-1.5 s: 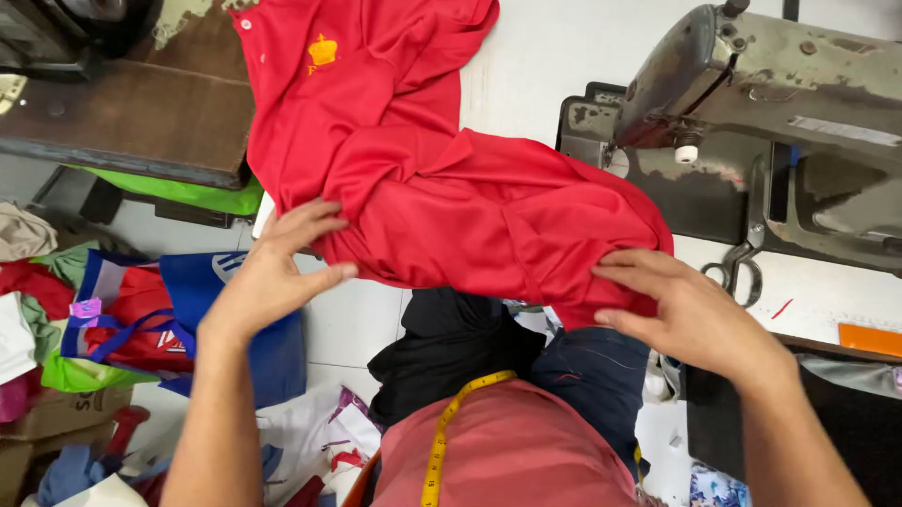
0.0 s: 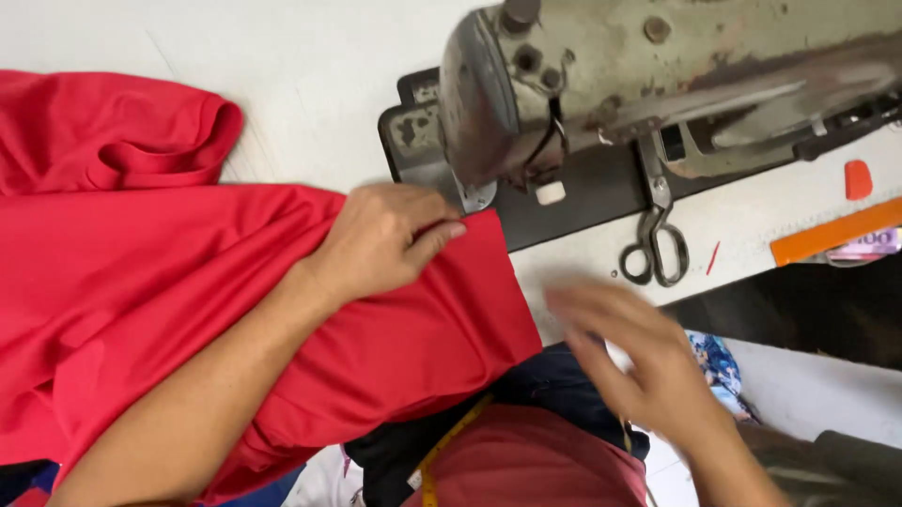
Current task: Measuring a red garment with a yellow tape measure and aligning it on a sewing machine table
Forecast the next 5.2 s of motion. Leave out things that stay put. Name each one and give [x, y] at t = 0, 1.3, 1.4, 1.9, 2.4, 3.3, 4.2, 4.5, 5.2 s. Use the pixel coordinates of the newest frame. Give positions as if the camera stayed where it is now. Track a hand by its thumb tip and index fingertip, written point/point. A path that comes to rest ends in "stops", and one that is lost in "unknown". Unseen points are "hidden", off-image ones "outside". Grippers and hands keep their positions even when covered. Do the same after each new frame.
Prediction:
red polo shirt: [211, 275] [201, 276] [208, 282] [213, 279] [223, 279] [218, 278] [311, 365] [311, 373] [196, 288]
yellow tape measure: [440, 448] [440, 448] [440, 448] [440, 448] [440, 448] [440, 448] [440, 448] outside [333, 476]
left hand: [462, 227]/[447, 226] [453, 209]/[458, 220] [468, 224]/[478, 226] [465, 241]/[463, 247] [481, 229]/[473, 232] [465, 224]/[460, 220] [350, 490]/outside [456, 447]/[432, 467] [392, 395]/[390, 371]
right hand: [570, 334]/[550, 307] [496, 346]/[507, 295] [503, 335]/[516, 286] [497, 289]/[502, 254] [499, 322]/[493, 284] [486, 279]/[482, 239] [473, 298]/[463, 259] [474, 293]/[498, 285] [484, 303]/[475, 258]

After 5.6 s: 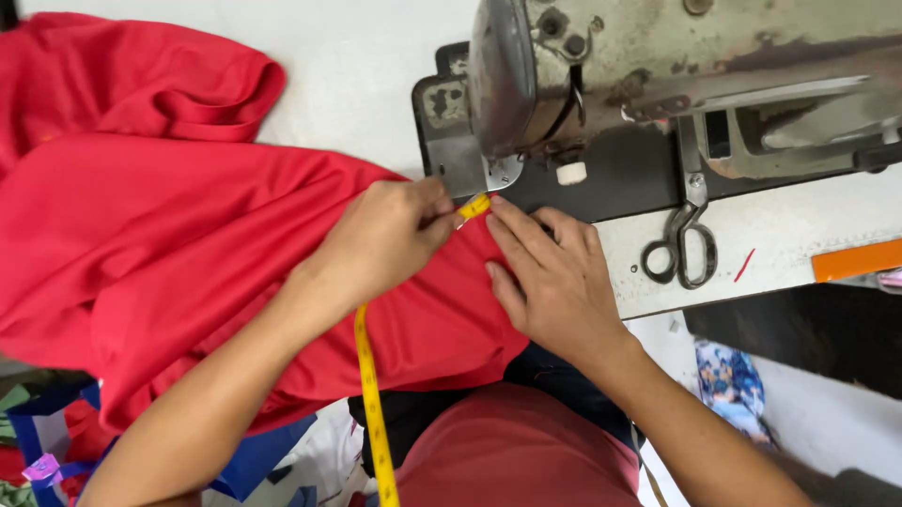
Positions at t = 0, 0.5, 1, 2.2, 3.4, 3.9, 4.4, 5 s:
yellow tape measure: [365, 352] [386, 322] [368, 338] [379, 346] [360, 366] [365, 369] [364, 374] [360, 357]
left hand: [454, 221]/[447, 217] [460, 215]/[424, 244] [469, 209]/[460, 215] [467, 200]/[468, 206] [478, 205]/[463, 203] [456, 205]/[445, 208] [459, 205]/[445, 209] [401, 157]/[405, 150]

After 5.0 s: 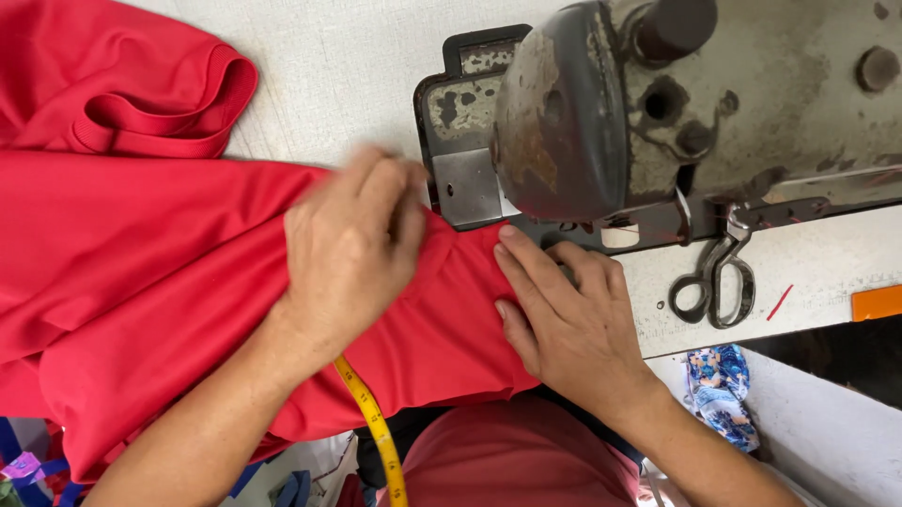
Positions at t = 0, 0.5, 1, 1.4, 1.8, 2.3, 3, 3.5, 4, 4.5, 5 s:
red polo shirt: [218, 246] [223, 260] [225, 252] [237, 243] [236, 250] [221, 267] [222, 271] [212, 292] [255, 348] [255, 375] [303, 363]
yellow tape measure: [355, 387] [365, 338] [365, 338] [365, 338] [365, 338] [365, 338] [365, 338] [365, 338] [365, 338] [401, 418] [436, 447]
left hand: [405, 189]/[411, 183] [465, 271]/[476, 241] [486, 241]/[492, 218] [497, 214]/[501, 195] [498, 218]/[497, 204] [514, 270]/[515, 227] [508, 260]/[511, 224] [507, 309]/[505, 268] [498, 407]/[497, 363] [374, 310]/[345, 318] [515, 357]/[517, 343]
right hand: [503, 297]/[501, 247] [501, 302]/[496, 249] [510, 288]/[508, 230] [516, 263]/[517, 209] [514, 262]/[516, 207] [568, 185]/[565, 162] [870, 183]/[871, 179] [749, 406]/[731, 370] [532, 433]/[526, 434] [555, 410]/[569, 382] [553, 412]/[572, 389]

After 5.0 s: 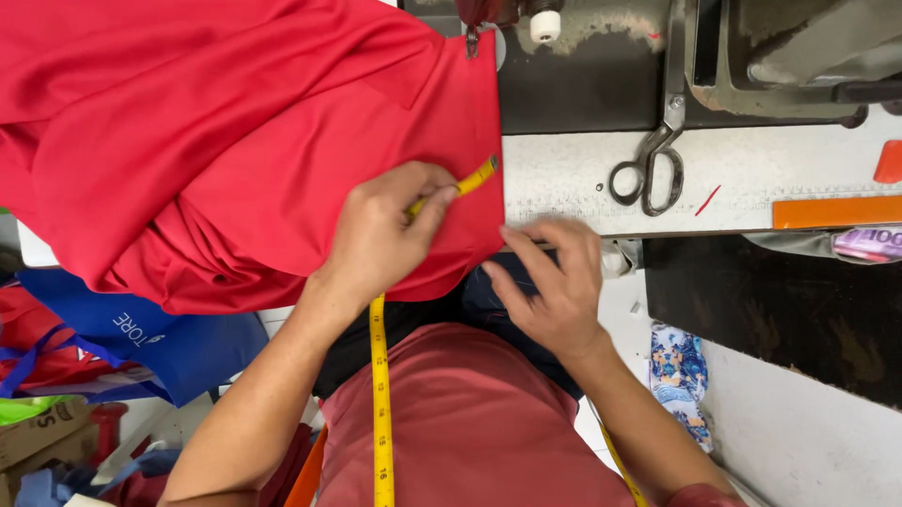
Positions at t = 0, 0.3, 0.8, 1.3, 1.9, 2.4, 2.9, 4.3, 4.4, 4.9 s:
red polo shirt: [254, 148] [251, 158] [250, 162] [246, 147] [246, 147] [246, 147] [231, 108] [229, 90] [228, 90] [221, 82]
yellow tape measure: [378, 317] [353, 322] [336, 320] [358, 317] [366, 316] [376, 343] [386, 319] stops
left hand: [455, 198]/[458, 182] [431, 184]/[434, 180] [414, 184]/[417, 181] [445, 208]/[446, 200] [443, 211]/[440, 206] [427, 190]/[424, 160] [463, 222]/[450, 122] [463, 137]/[447, 25] [463, 133]/[447, 22] [459, 100]/outside
right hand: [486, 261]/[503, 230] [434, 284]/[451, 249] [457, 281]/[456, 297] [508, 260]/[506, 236] [481, 259]/[477, 227] [475, 265]/[476, 227] [474, 265]/[473, 221] [463, 187]/[477, 133] [462, 184]/[476, 130] [464, 154]/[471, 89]

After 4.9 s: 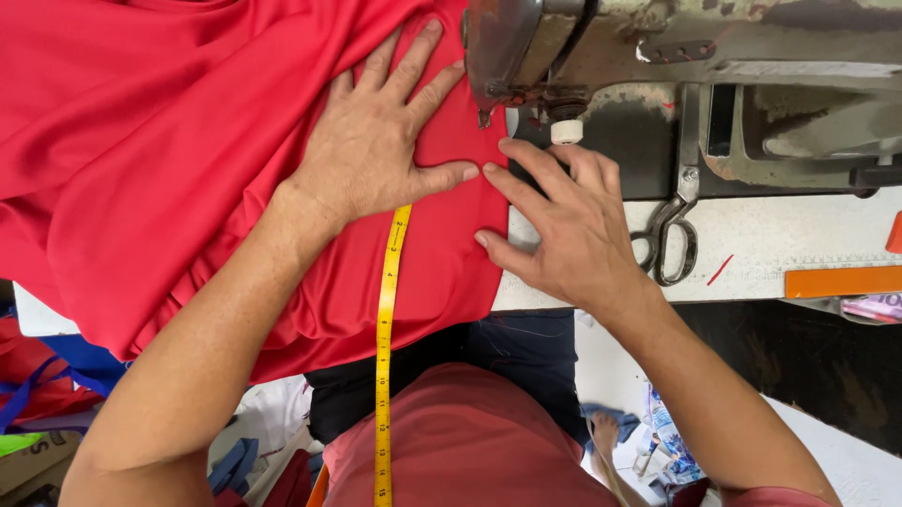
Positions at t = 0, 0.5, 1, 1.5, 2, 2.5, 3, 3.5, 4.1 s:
red polo shirt: [233, 162] [225, 209] [235, 224] [239, 209] [244, 216] [268, 262] [259, 199] stops
yellow tape measure: [383, 345] [383, 345] [383, 345] [383, 345] [383, 345] [401, 459] [403, 442] [344, 380] [364, 382]
left hand: [474, 171]/[456, 62] [441, 148]/[426, 71] [392, 266]/[373, 253] [390, 313]/[363, 241] [483, 302]/[467, 230] [413, 364]/[384, 362] [447, 418]/[436, 415] [442, 235]/[456, 230] [474, 265]/[481, 262]
right hand: [479, 230]/[488, 169] [507, 297]/[511, 258] [367, 359]/[385, 373] [493, 363]/[487, 341] [484, 347]/[475, 342] [482, 298]/[490, 261] [491, 304]/[497, 272] [492, 314]/[487, 294] [494, 312]/[497, 285]

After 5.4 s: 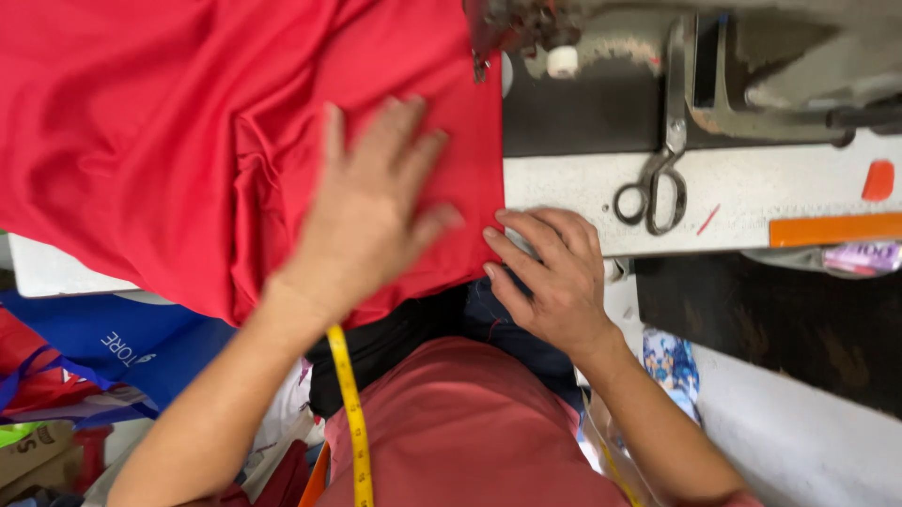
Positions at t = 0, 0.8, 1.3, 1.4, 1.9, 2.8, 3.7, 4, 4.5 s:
red polo shirt: [247, 148] [252, 131] [249, 128] [248, 128] [237, 121] [228, 161] [244, 148] [239, 140] [255, 130]
left hand: [454, 217]/[441, 130] [484, 224]/[459, 112] [479, 189]/[453, 77] [479, 182]/[454, 70] [476, 148]/[447, 35] [404, 226]/[402, 207] [490, 254]/[462, 161] [482, 243]/[450, 147] [482, 225]/[453, 118]
right hand: [490, 257]/[486, 236] [474, 238]/[489, 202] [477, 204]/[488, 168] [476, 198]/[488, 162] [475, 168]/[485, 127] [361, 309]/[383, 332] [498, 236]/[527, 177] [482, 246]/[491, 189] [486, 231]/[495, 177]

